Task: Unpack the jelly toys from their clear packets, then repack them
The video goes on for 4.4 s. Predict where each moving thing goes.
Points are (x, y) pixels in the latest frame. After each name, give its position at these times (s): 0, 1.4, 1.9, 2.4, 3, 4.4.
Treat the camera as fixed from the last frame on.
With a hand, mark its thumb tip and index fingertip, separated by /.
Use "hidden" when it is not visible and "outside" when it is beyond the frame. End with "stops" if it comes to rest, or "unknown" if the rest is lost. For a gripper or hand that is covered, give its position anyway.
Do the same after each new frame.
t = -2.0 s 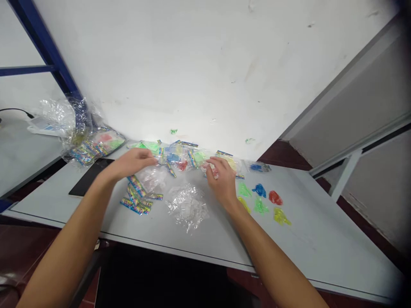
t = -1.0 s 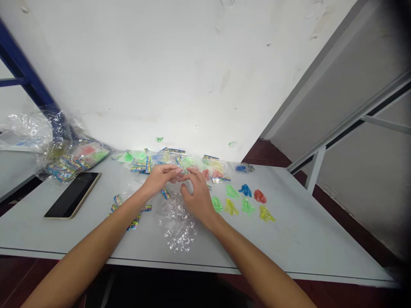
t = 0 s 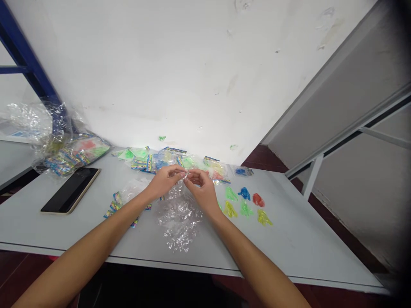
left hand: (186, 173)/(188, 174) (187, 175)/(190, 179) (189, 179)/(192, 174) (100, 178)/(83, 169) (95, 183)/(64, 166) (181, 180)/(189, 162)
right hand: (186, 179)/(189, 172) (185, 180)/(186, 180) (185, 178)/(186, 180) (191, 173)/(190, 173) stops

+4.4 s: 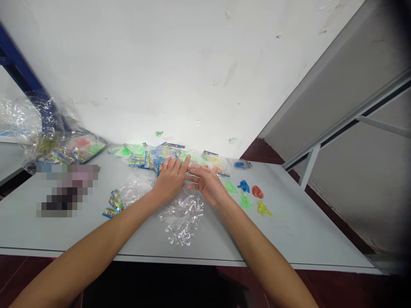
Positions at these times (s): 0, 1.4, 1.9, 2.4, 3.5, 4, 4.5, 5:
green jelly toy: hidden (217, 199) (199, 173) (192, 169) (189, 173) (185, 181) stops
small clear plastic wrapper: (188, 175) (178, 174) (181, 175) (186, 174) (187, 175) (186, 180) stops
left hand: (181, 175)/(189, 157) (175, 172)/(177, 151) (179, 175)/(181, 152) (184, 181)/(181, 153) (184, 184)/(183, 154) (184, 184)/(185, 155) (186, 187)/(190, 157) (186, 185)/(187, 154)
right hand: (191, 169)/(190, 168) (221, 194)/(221, 193) (205, 168)/(209, 169) (199, 164)/(202, 162) (191, 170)/(191, 171) (186, 177)/(188, 177) (189, 173)/(190, 175) (190, 170)/(186, 172)

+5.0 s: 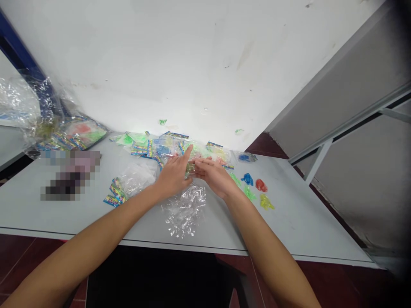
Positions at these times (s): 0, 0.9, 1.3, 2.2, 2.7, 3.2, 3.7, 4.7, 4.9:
green jelly toy: (190, 169) (194, 165) (195, 168) (211, 153) (201, 163) (200, 166) (204, 160) (193, 164) (187, 169)
clear packet with blue header: hidden (183, 181) (183, 183) (169, 159) (143, 161) (146, 165) stops
small clear plastic wrapper: (191, 169) (194, 166) (196, 168) (211, 154) (201, 163) (200, 166) (204, 161) (193, 164) (188, 168)
clear plastic sleeve: hidden hidden hidden (175, 190) (175, 190) (180, 192) (182, 182) (181, 158) (183, 162)
left hand: (189, 176)/(192, 144) (193, 171)/(192, 166) (192, 171)/(191, 175) (163, 151)/(162, 154) (146, 153)/(144, 153) (177, 196)/(168, 186) (181, 179)/(173, 176) (182, 153)/(184, 153) (184, 157)/(188, 157)
right hand: (195, 161)/(191, 163) (199, 164)/(197, 162) (199, 164)/(196, 162) (220, 149)/(220, 147) (206, 159)/(206, 157) (202, 162)/(201, 160) (208, 157)/(207, 156) (197, 161)/(199, 156) (192, 166)/(192, 163)

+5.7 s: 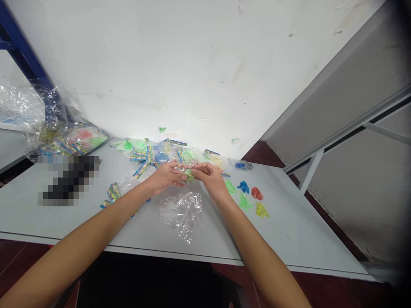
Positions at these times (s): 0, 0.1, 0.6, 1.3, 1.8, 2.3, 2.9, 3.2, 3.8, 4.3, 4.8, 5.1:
green jelly toy: (188, 175) (188, 175) (186, 172) (183, 169) (185, 172) (187, 167) (190, 162) (193, 161) (184, 179) (189, 168) stops
clear packet with blue header: (144, 171) (144, 171) (144, 171) (144, 171) (144, 171) (144, 171) (152, 171) (158, 155) (181, 156) (180, 163) (181, 169) (180, 170)
small clear plastic wrapper: (188, 174) (188, 174) (186, 172) (183, 169) (185, 172) (187, 168) (190, 163) (193, 162) (184, 179) (189, 169) stops
left hand: (190, 177)/(190, 169) (190, 176)/(188, 172) (185, 166)/(184, 168) (181, 161)/(182, 165) (186, 167)/(187, 168) (188, 172)/(187, 170) (154, 171)/(142, 174) (157, 157)/(147, 159) (179, 159)/(179, 158) (173, 164)/(173, 166) (173, 167)/(172, 168) (172, 169)/(168, 168)
right hand: (192, 170)/(195, 169) (193, 169)/(197, 164) (194, 166)/(193, 162) (195, 172)/(191, 171) (191, 168)/(190, 172) (190, 171)/(190, 172) (194, 167)/(194, 168) (195, 166)/(196, 168) (185, 182)/(187, 184) (192, 172)/(193, 175) (191, 171)/(190, 169) (193, 171)/(196, 174)

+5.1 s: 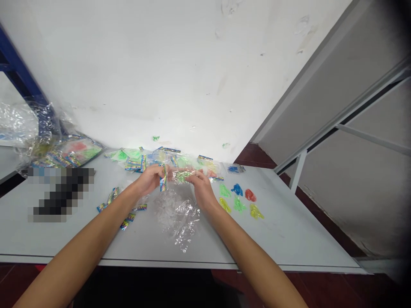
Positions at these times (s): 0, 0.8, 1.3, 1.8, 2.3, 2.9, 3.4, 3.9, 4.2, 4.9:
green jelly toy: (182, 177) (184, 173) (184, 169) (186, 171) (184, 169) (186, 170) (183, 175) (181, 179) stops
clear packet with blue header: (173, 177) (172, 177) (172, 173) (175, 164) (175, 163) (174, 163) (175, 167) (168, 164) (171, 166) (171, 168)
small clear plastic wrapper: (182, 177) (184, 173) (184, 170) (186, 171) (184, 169) (186, 170) (183, 175) (181, 179) stops
left hand: (166, 176)/(161, 175) (164, 177)/(160, 176) (167, 173)/(166, 173) (168, 167)/(165, 168) (176, 165)/(174, 172) (173, 165)/(173, 171) (174, 166)/(174, 172) (173, 162)/(171, 164) (178, 170)/(170, 170) (177, 172)/(172, 171)

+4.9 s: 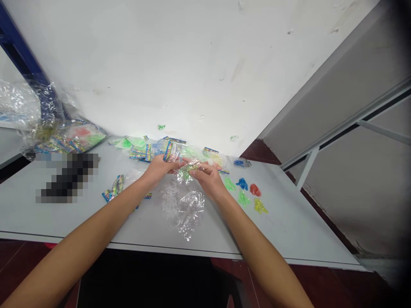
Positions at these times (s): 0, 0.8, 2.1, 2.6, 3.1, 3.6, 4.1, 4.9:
green jelly toy: (187, 171) (186, 170) (188, 169) (193, 165) (193, 163) (190, 163) (187, 164) (185, 168)
clear packet with blue header: (178, 157) (181, 163) (183, 166) (183, 163) (184, 163) (184, 164) (182, 163) (183, 167)
small clear plastic wrapper: (187, 171) (186, 170) (188, 169) (193, 165) (193, 164) (190, 164) (187, 165) (185, 168)
left hand: (184, 163)/(178, 162) (184, 160)/(183, 161) (176, 172)/(186, 152) (177, 169)/(181, 152) (178, 171)/(182, 153) (180, 171)/(183, 153) (178, 171)/(182, 151) (181, 174)/(187, 155)
right hand: (191, 171)/(192, 175) (191, 169)/(195, 174) (192, 168)/(195, 171) (197, 162)/(202, 170) (196, 163)/(205, 171) (193, 164)/(198, 167) (189, 168)/(196, 174) (186, 173)/(186, 170)

